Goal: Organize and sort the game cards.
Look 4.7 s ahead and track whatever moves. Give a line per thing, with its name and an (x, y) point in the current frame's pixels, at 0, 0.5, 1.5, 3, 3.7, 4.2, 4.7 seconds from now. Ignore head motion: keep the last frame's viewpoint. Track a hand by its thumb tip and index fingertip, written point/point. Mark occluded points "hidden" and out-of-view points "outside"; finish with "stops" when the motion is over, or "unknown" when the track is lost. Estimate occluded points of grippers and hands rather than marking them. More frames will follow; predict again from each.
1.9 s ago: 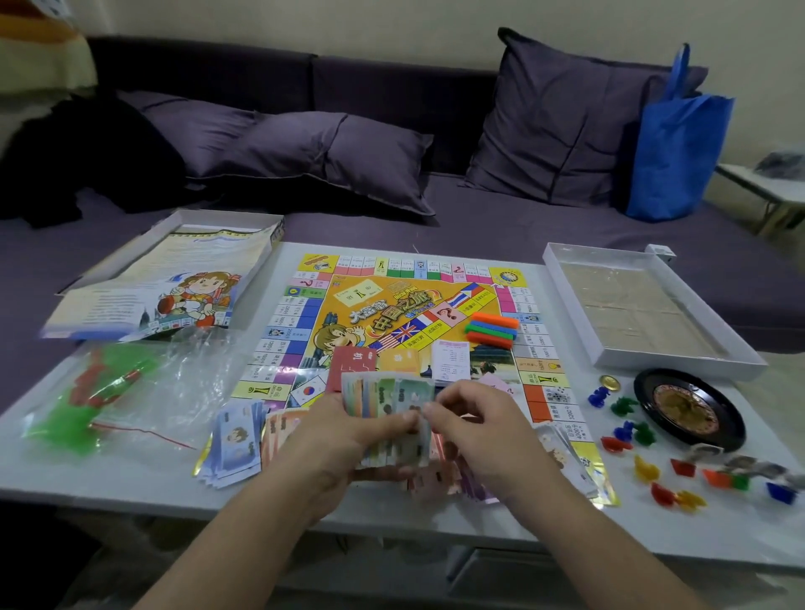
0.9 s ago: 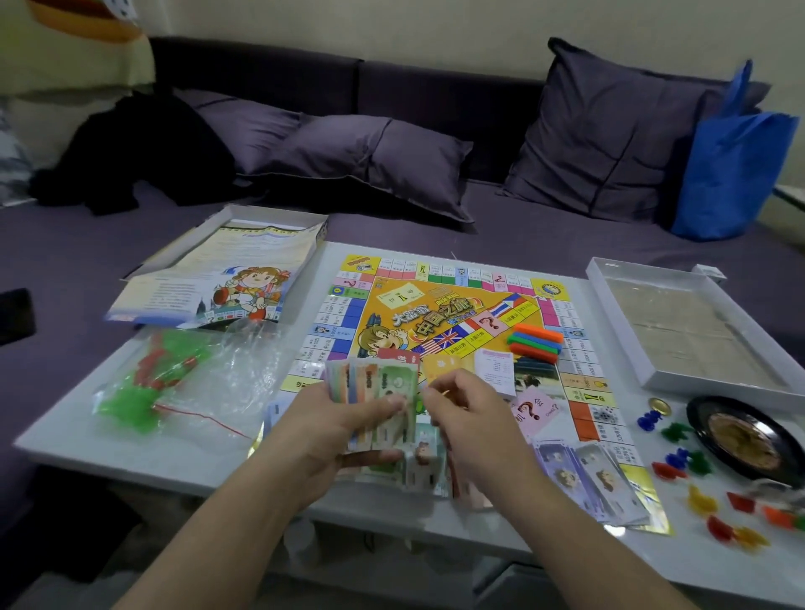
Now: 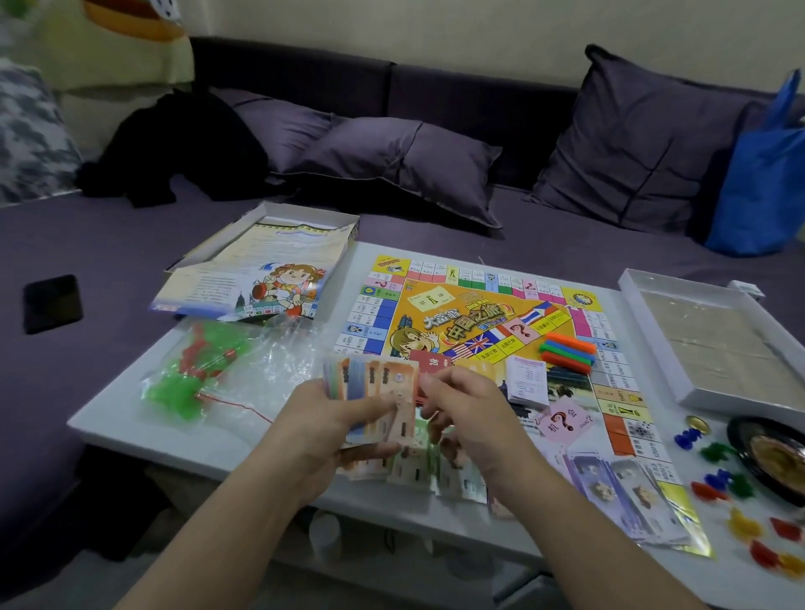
stack of play money: (372, 396) (360, 397) (343, 392) (261, 389) (295, 389) (330, 394) (300, 396)
blue play money notes: hidden hidden hidden (355, 401) (310, 454) stops
orange play money notes: (394, 422) (405, 404) (354, 455) (354, 455) (354, 455) (385, 392) (387, 397)
left hand: (396, 407)/(389, 394) (387, 402)/(380, 392) (363, 399)/(361, 387) (285, 374)/(291, 379) (311, 388)/(312, 380) (351, 402)/(352, 396) (323, 388)/(323, 395)
right hand: (423, 381)/(424, 399) (415, 393)/(415, 399) (377, 385)/(374, 386) (363, 388)/(364, 385) (357, 385)/(347, 385) (397, 385)/(398, 398) (398, 386)/(399, 392)

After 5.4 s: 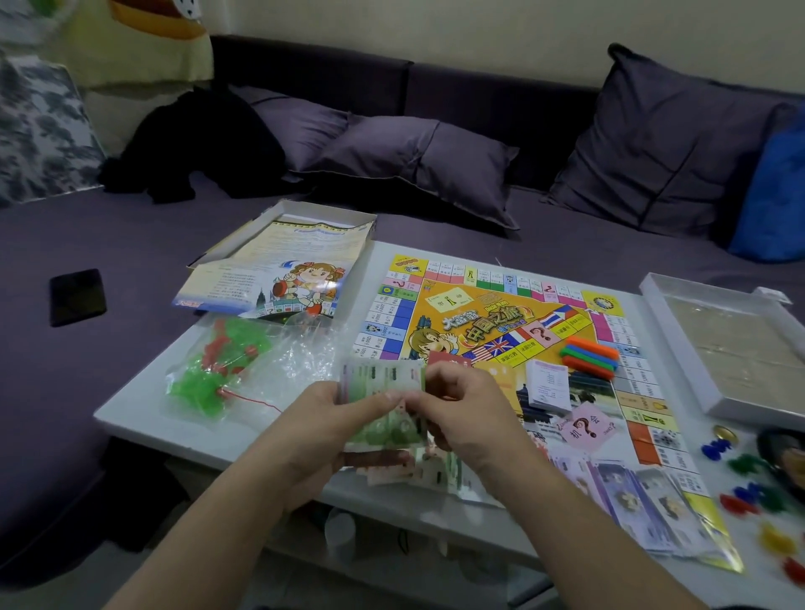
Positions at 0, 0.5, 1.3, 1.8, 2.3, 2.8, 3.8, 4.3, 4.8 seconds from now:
stack of play money: (381, 401) (408, 399) (417, 401) (409, 400) (409, 402) (401, 401) (365, 392) (377, 397) (426, 408)
green play money notes: hidden hidden hidden (456, 399) (461, 402) (457, 403) (441, 444) (441, 464) (441, 464)
left hand: (397, 401)/(402, 396) (407, 395)/(421, 390) (421, 404)/(431, 393) (423, 409)/(431, 398) (421, 404)/(435, 396) (417, 401)/(428, 393) (381, 388)/(381, 387) (396, 396)/(395, 392) (431, 416)/(438, 405)
right hand: (405, 392)/(406, 396) (435, 394)/(438, 393) (452, 397)/(443, 383) (459, 394)/(451, 378) (457, 397)/(449, 382) (457, 395)/(448, 381) (441, 428)/(453, 403) (438, 425)/(449, 403) (455, 401)/(455, 401)

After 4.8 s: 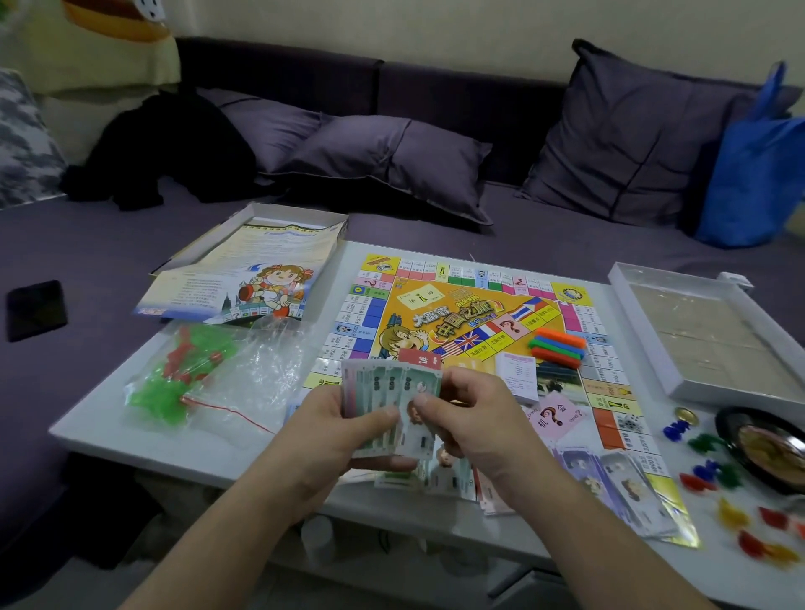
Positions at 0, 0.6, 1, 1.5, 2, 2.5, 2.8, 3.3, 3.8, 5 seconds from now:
stack of play money: (387, 405) (389, 407) (385, 412) (373, 409) (359, 403) (392, 417) (398, 417) (395, 413) (435, 420) (510, 420)
teal play money notes: hidden (428, 407) (426, 414) (429, 410) (453, 441) (450, 465) stops
red play money notes: hidden hidden hidden hidden hidden hidden (440, 418) (517, 419) (527, 498) (527, 498)
left hand: (393, 414)/(401, 402) (404, 406)/(408, 398) (402, 411)/(409, 402) (392, 410)/(403, 406) (368, 400)/(376, 398) (410, 427)/(418, 422) (407, 427)/(421, 422) (409, 417)/(412, 411) (455, 429)/(449, 425) (516, 413)/(528, 415)
right hand: (417, 397)/(417, 397) (428, 400)/(417, 388) (424, 404)/(415, 391) (434, 402)/(425, 392) (452, 428)/(460, 404) (428, 396)/(430, 406) (440, 401)/(439, 407) (509, 409)/(515, 408) (505, 409)/(512, 416) (544, 411)/(539, 409)

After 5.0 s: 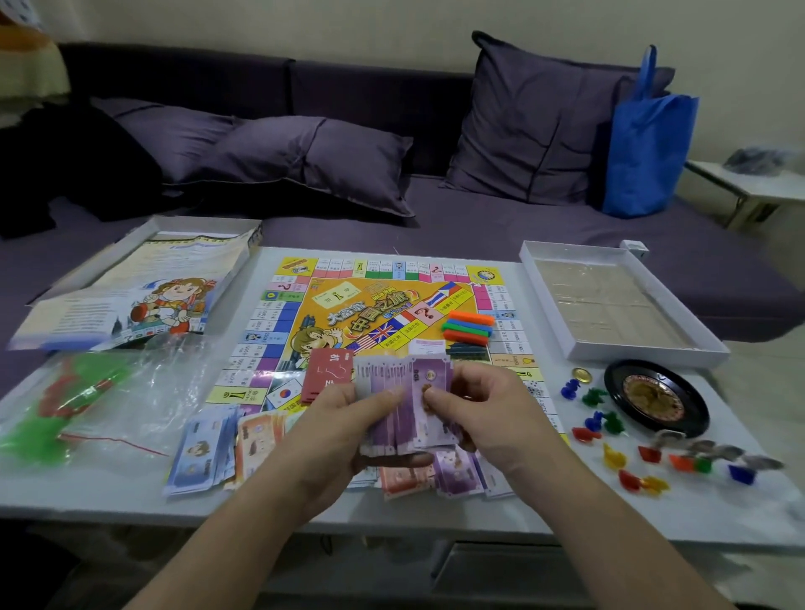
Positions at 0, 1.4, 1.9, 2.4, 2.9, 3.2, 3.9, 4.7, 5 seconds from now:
stack of play money: (396, 404) (396, 406) (367, 395) (389, 411) (403, 415) (381, 409) (406, 417) (458, 413) (472, 422)
purple play money notes: (431, 402) (440, 407) (464, 443) (464, 461) stops
blue-violet play money notes: hidden hidden hidden hidden (443, 417) (501, 406) (511, 454) stops
left hand: (398, 396)/(413, 397) (408, 402)/(418, 397) (381, 389)/(386, 384) (409, 409)/(415, 408) (419, 419)/(428, 418) (398, 401)/(413, 417) (421, 407)/(437, 427) (467, 411)/(475, 414) (484, 432)/(502, 432)
right hand: (428, 390)/(424, 389) (439, 395)/(430, 387) (461, 426)/(467, 423) (447, 392)/(445, 406) (438, 400)/(435, 405) (500, 392)/(505, 398) (469, 422)/(473, 387) (467, 438)/(466, 358) (456, 481)/(469, 355)

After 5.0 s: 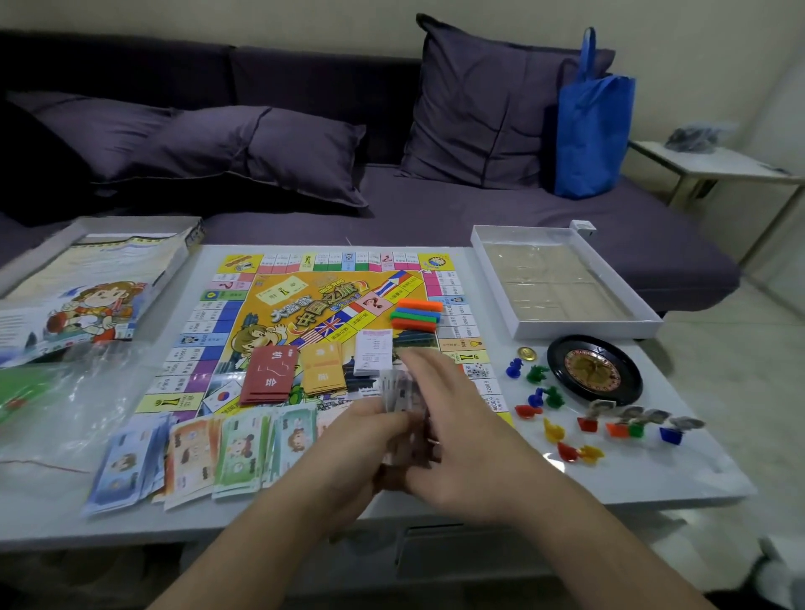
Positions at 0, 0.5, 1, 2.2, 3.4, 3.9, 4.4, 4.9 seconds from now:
stack of play money: (402, 409) (460, 403) (481, 423) (480, 436) (487, 438) stops
blue play money notes: (127, 463) (127, 463) (127, 463) (127, 463) (127, 463) (127, 463) (127, 463) (106, 492)
left hand: (419, 418)/(436, 417) (452, 413)/(467, 421) (396, 387)/(409, 385) (414, 414)/(429, 411) (356, 409)/(369, 418) (345, 406)/(356, 403) (126, 415)/(158, 402) (29, 429)/(57, 424)
right hand: (389, 469)/(398, 342) (447, 445)/(458, 359) (479, 468)/(481, 422) (476, 474)/(454, 385) (396, 503)/(368, 501) (383, 478)/(357, 480) (207, 486)/(195, 429) (69, 545)/(71, 432)

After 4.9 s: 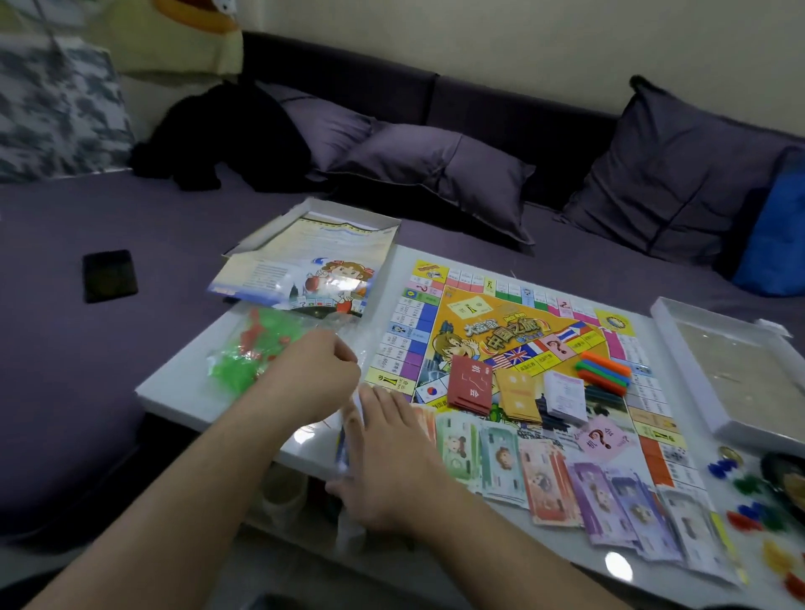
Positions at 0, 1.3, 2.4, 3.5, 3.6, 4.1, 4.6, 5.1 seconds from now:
blue play money notes: (350, 440) (426, 398) (362, 346) (451, 393) (463, 396) (468, 403) (426, 400) (406, 408)
orange play money notes: (424, 421) (424, 421) (420, 427) (484, 418) (491, 419) hidden hidden hidden
green play money notes: (458, 449) (458, 449) (458, 449) (458, 449) (458, 449) (458, 449) (458, 449) (455, 499)
left hand: (341, 373)/(358, 376) (443, 399)/(448, 406) (365, 335)/(375, 344) (461, 384)/(468, 374) (466, 386)/(475, 378) (472, 395)/(473, 381) (437, 398)/(438, 380) (411, 404)/(408, 388)
right hand: (326, 474)/(341, 382) (393, 451)/(422, 341) (425, 430)/(421, 425) (459, 455)/(478, 377) (464, 453)/(492, 360) (466, 466)/(496, 347) (469, 469)/(489, 359) (464, 528)/(440, 424)

